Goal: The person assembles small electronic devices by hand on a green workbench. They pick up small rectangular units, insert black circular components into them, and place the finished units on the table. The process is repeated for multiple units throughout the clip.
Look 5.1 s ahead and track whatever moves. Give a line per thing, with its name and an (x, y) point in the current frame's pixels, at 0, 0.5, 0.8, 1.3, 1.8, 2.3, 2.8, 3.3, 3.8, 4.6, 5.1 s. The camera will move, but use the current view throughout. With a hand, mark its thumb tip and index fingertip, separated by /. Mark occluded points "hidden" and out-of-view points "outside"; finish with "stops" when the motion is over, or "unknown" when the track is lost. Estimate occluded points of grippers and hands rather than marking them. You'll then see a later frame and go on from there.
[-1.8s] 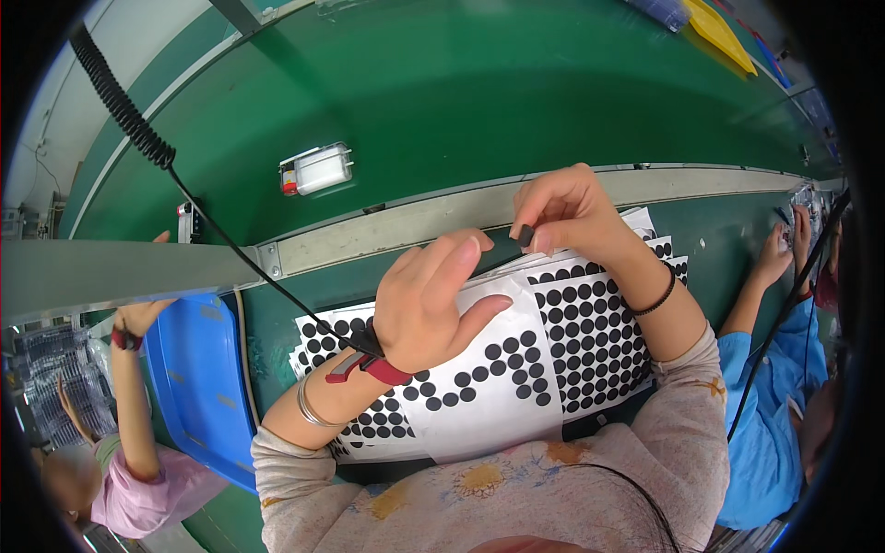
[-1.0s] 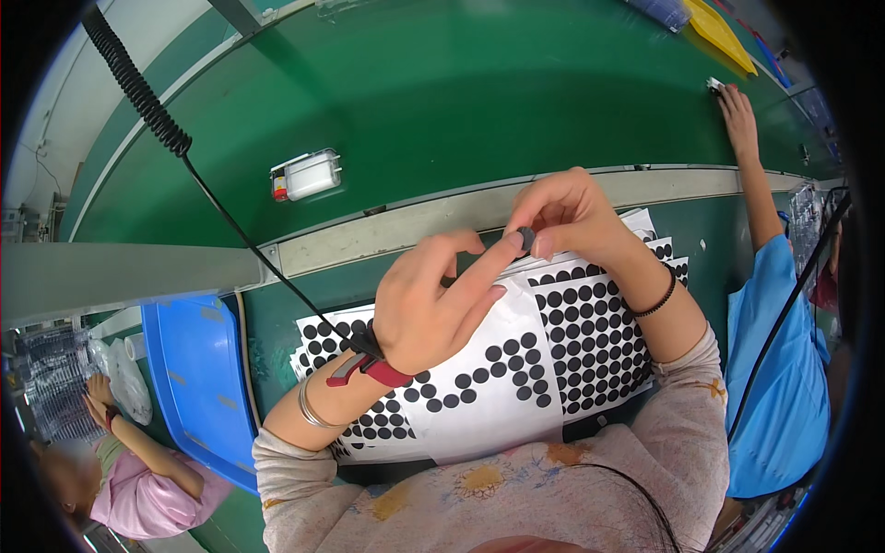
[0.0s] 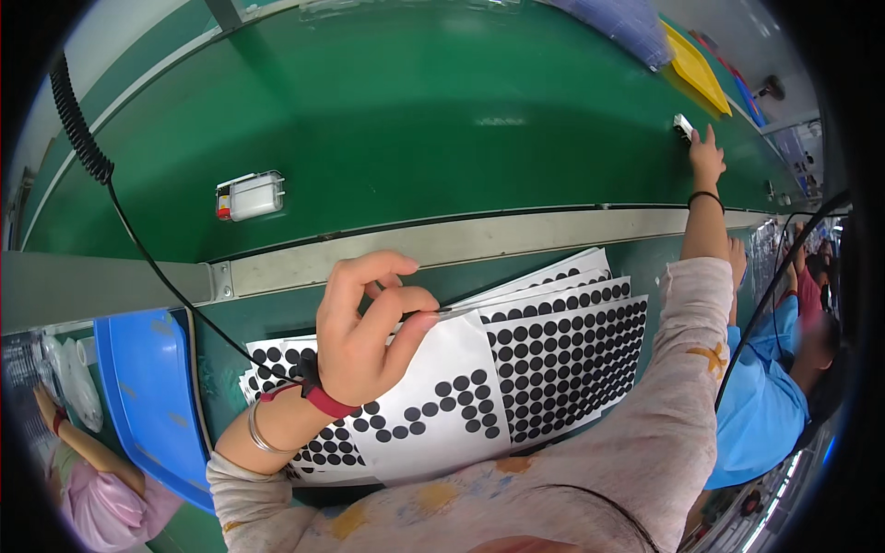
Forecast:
clear rectangular device with red-tipped cylinder: (683, 129) (683, 122) (557, 136) (503, 331) (466, 329) (489, 329) (488, 334) (483, 345) (476, 292) (448, 284) (449, 291)
black round sticker: (437, 311) (439, 313) (438, 306) (437, 294) (436, 283) (462, 298) (465, 295) (465, 315) (493, 261) (457, 315) (454, 319)
left hand: (429, 312)/(424, 305) (436, 316)/(429, 302) (425, 330)/(401, 280) (445, 303)/(442, 294) (431, 284)/(422, 276) (449, 302)/(440, 293) (453, 301)/(434, 293) (451, 313)/(403, 269) (469, 311)/(457, 243) (441, 289)/(457, 264) (445, 294)/(453, 270)
right hand: (686, 129)/(699, 121) (698, 117)/(699, 106) (644, 137)/(615, 113) (475, 266)/(447, 277) (483, 275)/(459, 257) (479, 279)/(454, 264) (481, 295)/(455, 274) (480, 322)/(463, 292) (490, 282)/(510, 250) (473, 326)/(478, 310) (462, 327)/(451, 236)

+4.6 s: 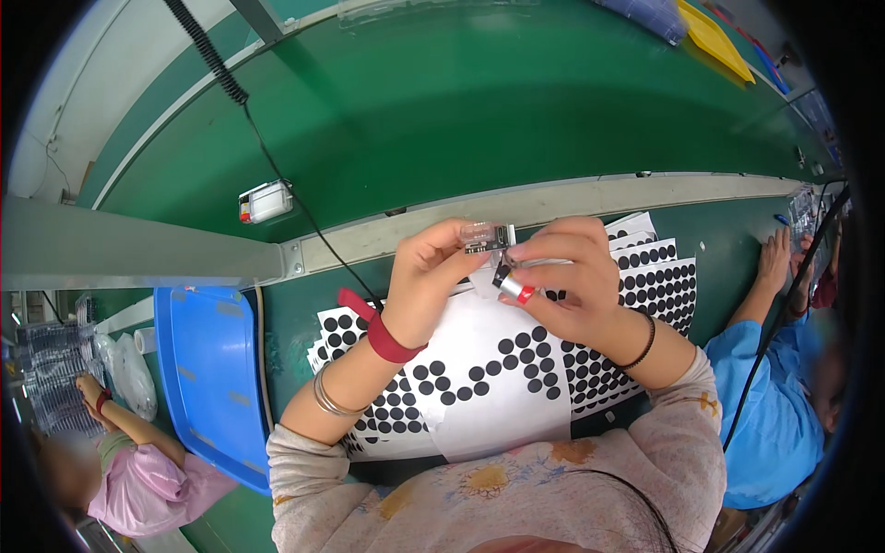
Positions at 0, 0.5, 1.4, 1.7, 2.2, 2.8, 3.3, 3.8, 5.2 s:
clear rectangular device with red-tipped cylinder: (488, 249) (491, 256) (510, 236) (505, 253) (505, 260) (518, 245) (545, 244) (562, 251) (511, 271)
black round sticker: (499, 276) (496, 281) (506, 237) (504, 236) hidden hidden hidden hidden hidden
left hand: (483, 254)/(496, 230) (487, 259)/(492, 236) (504, 267)/(467, 239) (492, 251)/(473, 230) (490, 252)/(491, 226) (473, 244)/(444, 184) (457, 230)/(431, 171) (473, 248)/(467, 210) (509, 276)/(493, 238)
right hand: (514, 287)/(519, 270) (503, 289)/(490, 203) (509, 263)/(516, 182) (502, 270)/(507, 188) (499, 268)/(502, 192) (491, 272)/(500, 193) (486, 267)/(493, 200) (499, 273)/(497, 211) (517, 280)/(514, 238)

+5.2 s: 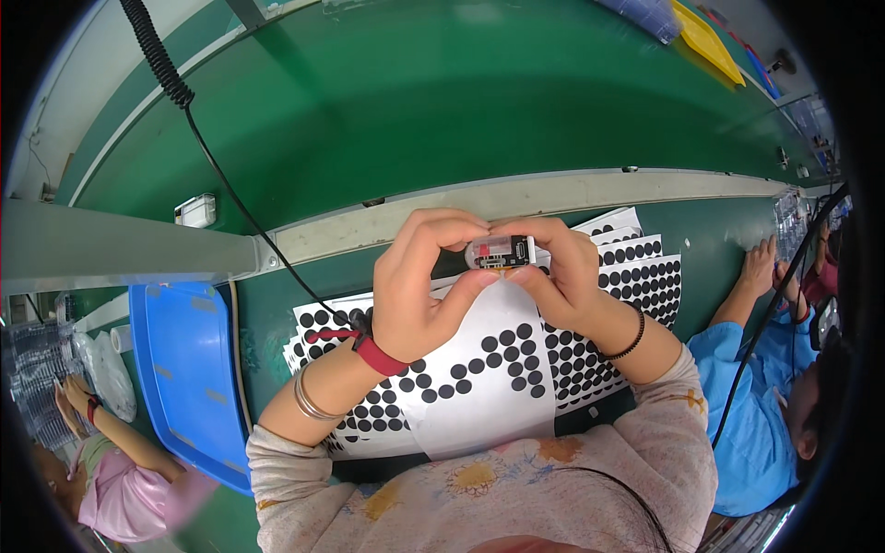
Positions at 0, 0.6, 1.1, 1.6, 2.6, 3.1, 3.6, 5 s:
clear rectangular device with red-tipped cylinder: (499, 253) (464, 177) (441, 147) (441, 147) (441, 147) (441, 147) (441, 147) (402, 131)
left hand: (493, 267)/(477, 226) (439, 205)/(449, 210) (413, 177)/(434, 166) (443, 210)/(450, 195) (444, 205)/(450, 188) (441, 204)/(445, 185) (436, 201)/(437, 178) (404, 161)/(402, 123)
right hand: (501, 270)/(498, 228) (521, 183)/(488, 166) (509, 197)/(489, 164) (504, 204)/(484, 182) (491, 215)/(470, 189) (484, 238)/(464, 218) (482, 245)/(464, 228) (481, 246)/(461, 240)

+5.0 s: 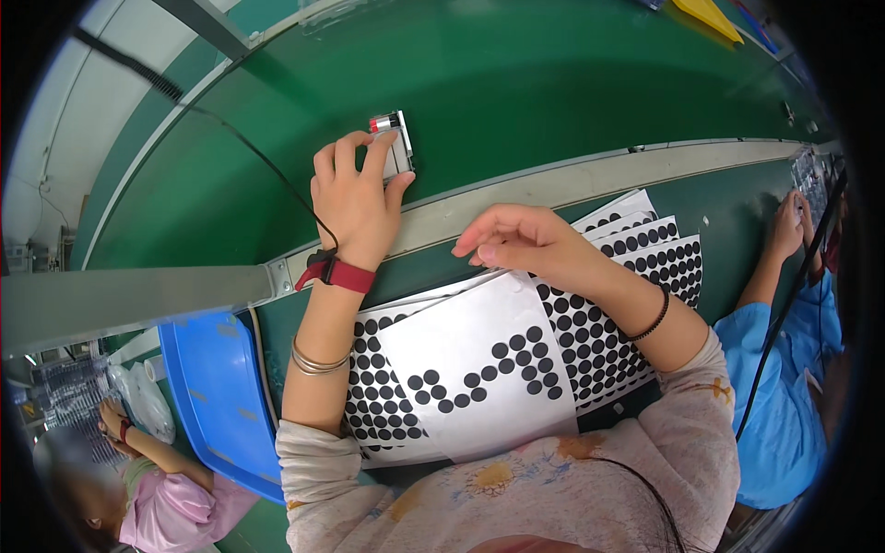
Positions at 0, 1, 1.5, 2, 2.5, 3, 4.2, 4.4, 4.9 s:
clear rectangular device with red-tipped cylinder: (391, 147) (366, 159) stops
clear rectangular device with red-tipped cylinder: hidden hidden (713, 80) (713, 80) (713, 80) (715, 115) (458, 265) (465, 280) (464, 283)
black round sticker: hidden hidden hidden hidden hidden hidden (473, 281) (468, 265) (494, 274)
left hand: (402, 175)/(393, 137) (519, 369)/(525, 347) (527, 360)/(534, 349) (529, 361)/(534, 349) (543, 361)/(547, 351) (547, 355)/(562, 339) (468, 288)/(480, 186) (466, 273)/(475, 172) (486, 288)/(484, 181)
right hand: (485, 252)/(465, 248) (484, 302)/(466, 277) (476, 306)/(465, 283) (533, 204)/(526, 189) (722, 96)/(729, 87) (720, 106)/(719, 109) (496, 231)/(460, 237) (502, 234)/(470, 248) (494, 247)/(475, 269)

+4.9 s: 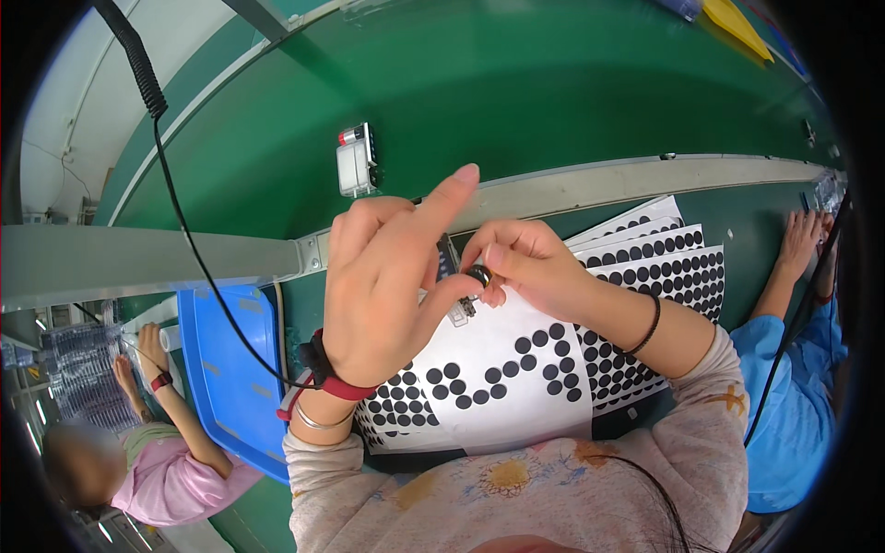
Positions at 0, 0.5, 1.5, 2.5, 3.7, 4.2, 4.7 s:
clear rectangular device with red-tipped cylinder: (458, 283) (481, 239) (480, 227) (516, 241) (529, 222) (527, 224) (549, 203)
black round sticker: (476, 275) (512, 220) (505, 252) (507, 219) hidden (524, 238) (545, 220)
left hand: (472, 289)/(461, 176) (497, 269)/(479, 171) (473, 238)/(470, 213) (504, 228)/(493, 205) (519, 239)/(512, 227) (540, 261)/(538, 186) (517, 225)/(497, 200)
right hand: (483, 247)/(465, 269) (531, 188)/(496, 212) (536, 255)/(513, 233) (511, 268)/(491, 183) (529, 236)/(509, 204) (511, 280)/(500, 220) (527, 246)/(531, 179)

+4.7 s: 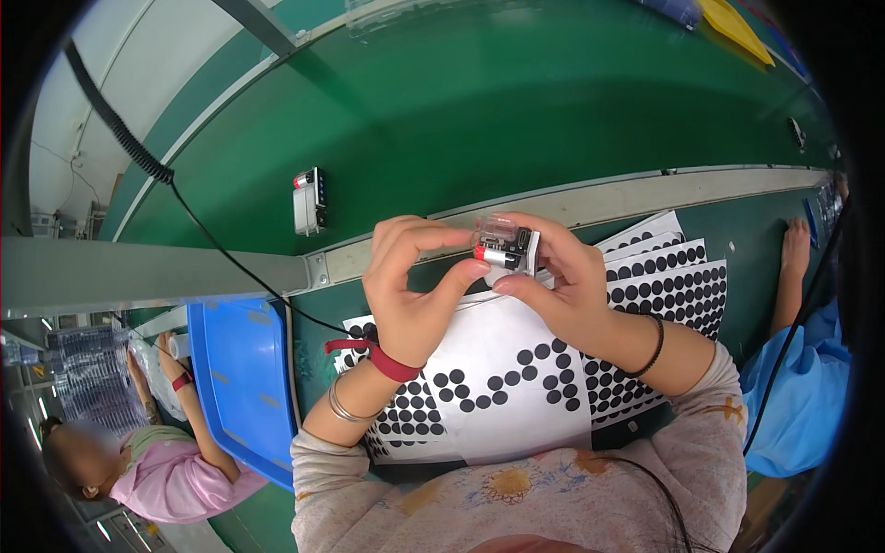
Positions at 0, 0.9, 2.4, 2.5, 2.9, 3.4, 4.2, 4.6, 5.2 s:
clear rectangular device with red-tipped cylinder: (506, 253) (518, 255) (508, 92) stops
black round sticker: (513, 260) (537, 267) hidden hidden hidden hidden hidden hidden hidden
left hand: (484, 264)/(461, 239) (508, 277)/(495, 209) (536, 366)/(549, 346) (537, 366)/(550, 345) (535, 364)/(555, 341) (536, 367)/(548, 351) (534, 357)/(550, 352) (535, 359)/(551, 354) (536, 365)/(544, 357)
right hand: (493, 287)/(497, 216) (507, 286)/(502, 235) (510, 206)/(498, 173) (504, 220)/(491, 189) (500, 237)/(490, 217) stops

